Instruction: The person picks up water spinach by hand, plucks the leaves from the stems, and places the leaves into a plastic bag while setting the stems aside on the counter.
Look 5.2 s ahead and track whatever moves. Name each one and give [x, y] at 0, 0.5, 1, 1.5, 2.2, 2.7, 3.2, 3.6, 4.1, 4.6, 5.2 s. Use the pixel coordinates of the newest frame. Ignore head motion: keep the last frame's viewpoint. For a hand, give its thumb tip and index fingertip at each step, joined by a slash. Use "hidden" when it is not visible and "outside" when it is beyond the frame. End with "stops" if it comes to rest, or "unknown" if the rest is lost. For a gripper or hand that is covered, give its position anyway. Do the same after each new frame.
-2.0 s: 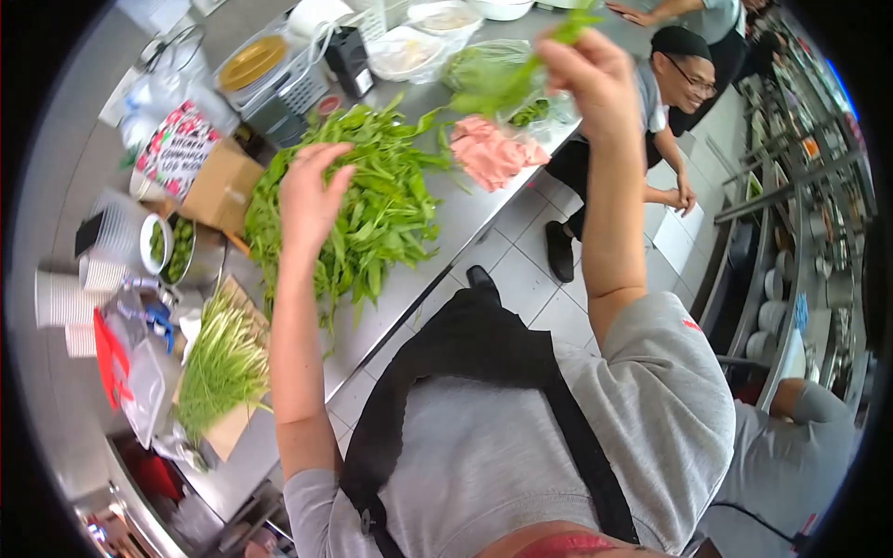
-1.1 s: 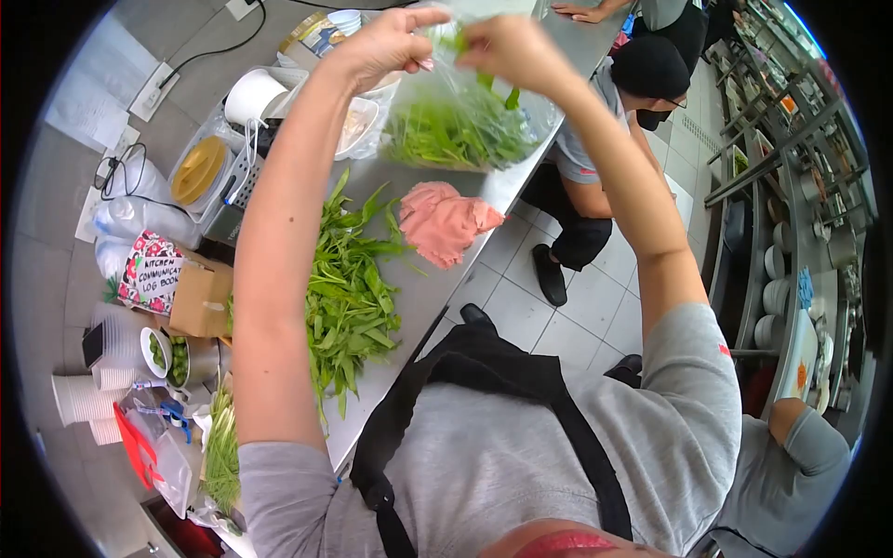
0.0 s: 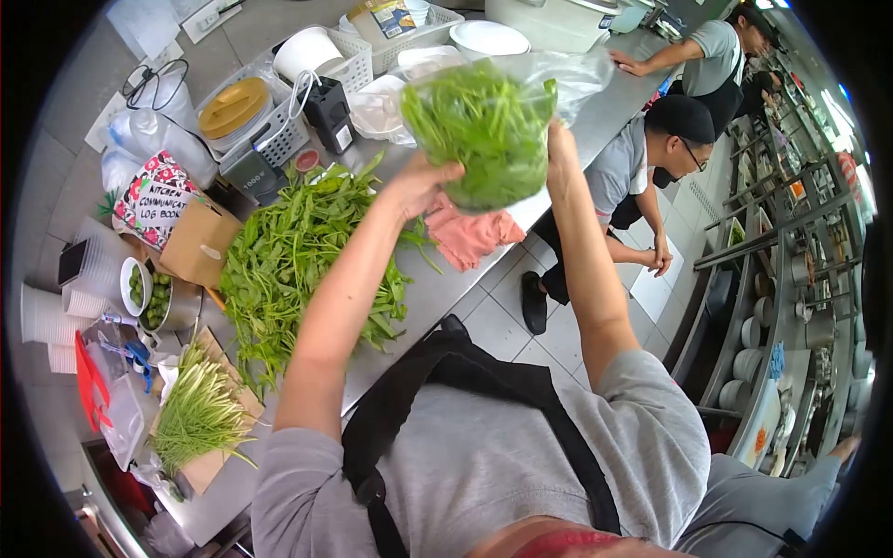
clear plastic bag of greens: [481, 133] [514, 175] [485, 169] [465, 182] [441, 198] [383, 346] stops
pile of water spinach: [310, 262] [310, 262] [310, 262] [310, 262] [310, 262] [285, 308] [294, 293] [242, 395] stops
left hand: [463, 161]/[454, 133] [474, 217]/[480, 156] [486, 162]/[468, 142] [470, 146]/[452, 134] [253, 305]/[226, 288] [293, 285]/[256, 245] [258, 287]/[240, 269] [251, 315]/[236, 294] [280, 335]/[272, 315] [231, 312]/[229, 299] [238, 231]/[238, 225]
right hand: [534, 105]/[518, 102] [533, 136]/[507, 137] [555, 163]/[512, 153] [530, 162]/[491, 153] [455, 194]/[438, 150] [289, 241]/[280, 228] [226, 219]/[208, 205] [274, 243]/[271, 237] [291, 261]/[290, 244] [237, 162]/[246, 154] [231, 226]/[239, 210]

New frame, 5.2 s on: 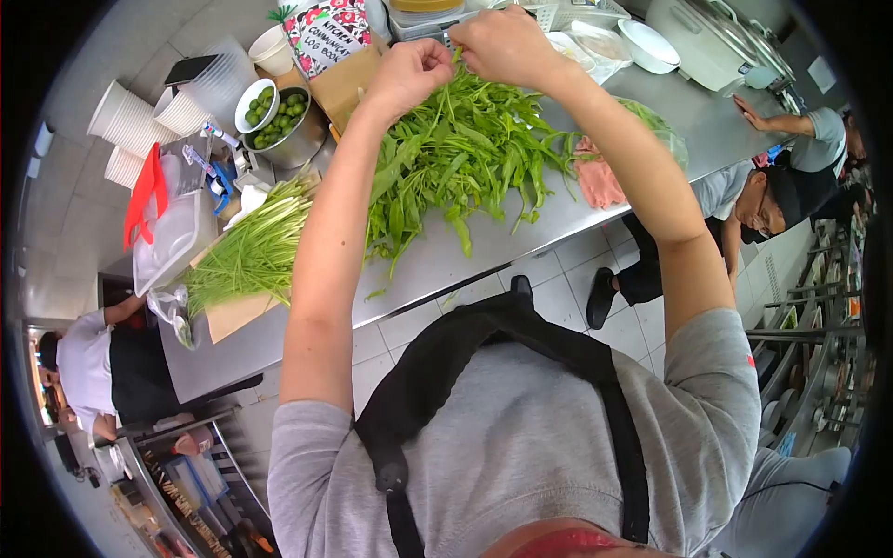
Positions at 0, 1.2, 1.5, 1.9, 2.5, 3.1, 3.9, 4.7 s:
small bunch of water spinach stalks: [455, 67] [364, 109] [362, 114] [400, 126] [409, 205] [415, 78] [395, 94] [399, 219]
left hand: [449, 65]/[448, 63] [340, 72]/[342, 76] [351, 79]/[355, 82] [408, 110]/[410, 110] [425, 197]/[421, 191] [423, 58]/[414, 49] [401, 63]/[408, 55] [407, 197]/[388, 198]
right hand: [463, 49]/[475, 43] [504, 103]/[495, 98] [483, 134]/[485, 130] [504, 110]/[506, 111] [456, 84]/[460, 77] [452, 38]/[452, 31] [431, 71]/[431, 68] [470, 130]/[469, 129]

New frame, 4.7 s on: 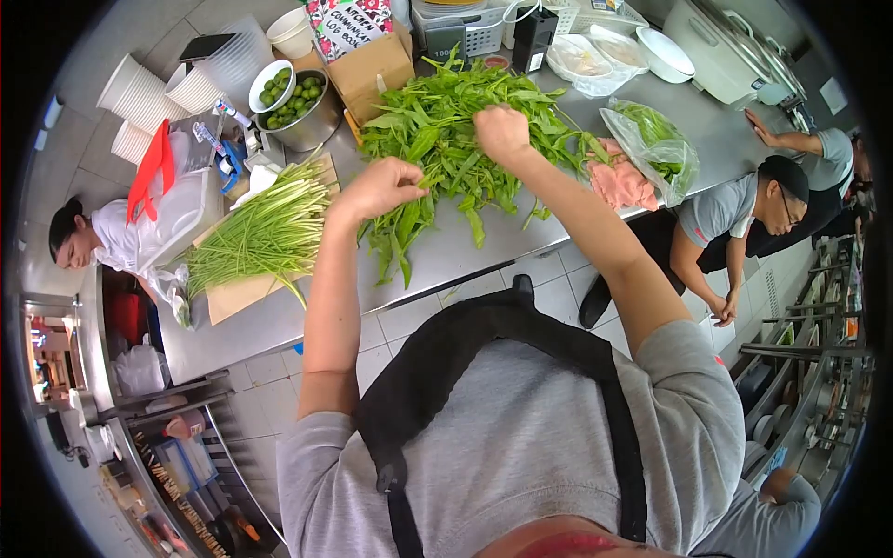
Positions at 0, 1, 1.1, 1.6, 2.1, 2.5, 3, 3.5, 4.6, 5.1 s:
small bunch of water spinach stalks: [413, 206] [391, 98] [409, 85] [412, 93] [366, 104] [382, 100] [353, 109] [424, 85] [410, 95] [387, 88]
left hand: [423, 185]/[403, 184] [400, 66]/[394, 76] [419, 52]/[416, 59] [425, 59]/[423, 62] [370, 62]/[377, 63] [390, 58]/[399, 57] [370, 71]/[379, 70] [439, 56]/[441, 59] [423, 66]/[430, 71] [384, 44]/[391, 41]
right hand: [488, 124]/[487, 123] [480, 28]/[482, 27] [467, 28]/[469, 27] [465, 33]/[463, 29] [531, 109]/[528, 109] [477, 130]/[471, 125] [466, 92]/[472, 89] [448, 60]/[454, 56] [440, 60]/[441, 57] [426, 93]/[423, 87]

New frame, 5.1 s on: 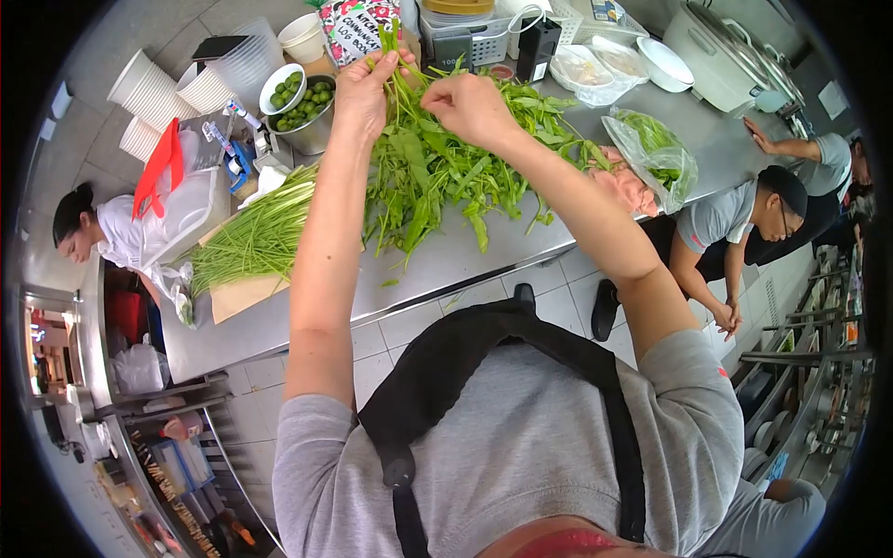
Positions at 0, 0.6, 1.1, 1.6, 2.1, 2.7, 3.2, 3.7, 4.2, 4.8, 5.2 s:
small bunch of water spinach stalks: [399, 92] [398, 74] [398, 65] [350, 90] [336, 117] [338, 145] [367, 152] [425, 102] [416, 105] [354, 127] [370, 119]
left hand: [397, 50]/[404, 47] [381, 42]/[389, 36] [377, 38]/[386, 36] [319, 52]/[329, 51] [314, 78]/[325, 75] [315, 109]/[325, 107] [359, 108]/[365, 108] [442, 87]/[436, 87] [399, 113]/[393, 112] [335, 92]/[340, 81] [366, 90]/[367, 82]
right hand: [436, 99]/[433, 93] [449, 72]/[453, 71] [420, 84]/[421, 86] [510, 88]/[506, 79] [448, 94]/[445, 89] [482, 106]/[463, 101] [469, 125]/[475, 129] [439, 104]/[448, 101] [446, 75]/[442, 67] [403, 112]/[400, 104] [401, 109]/[402, 99]

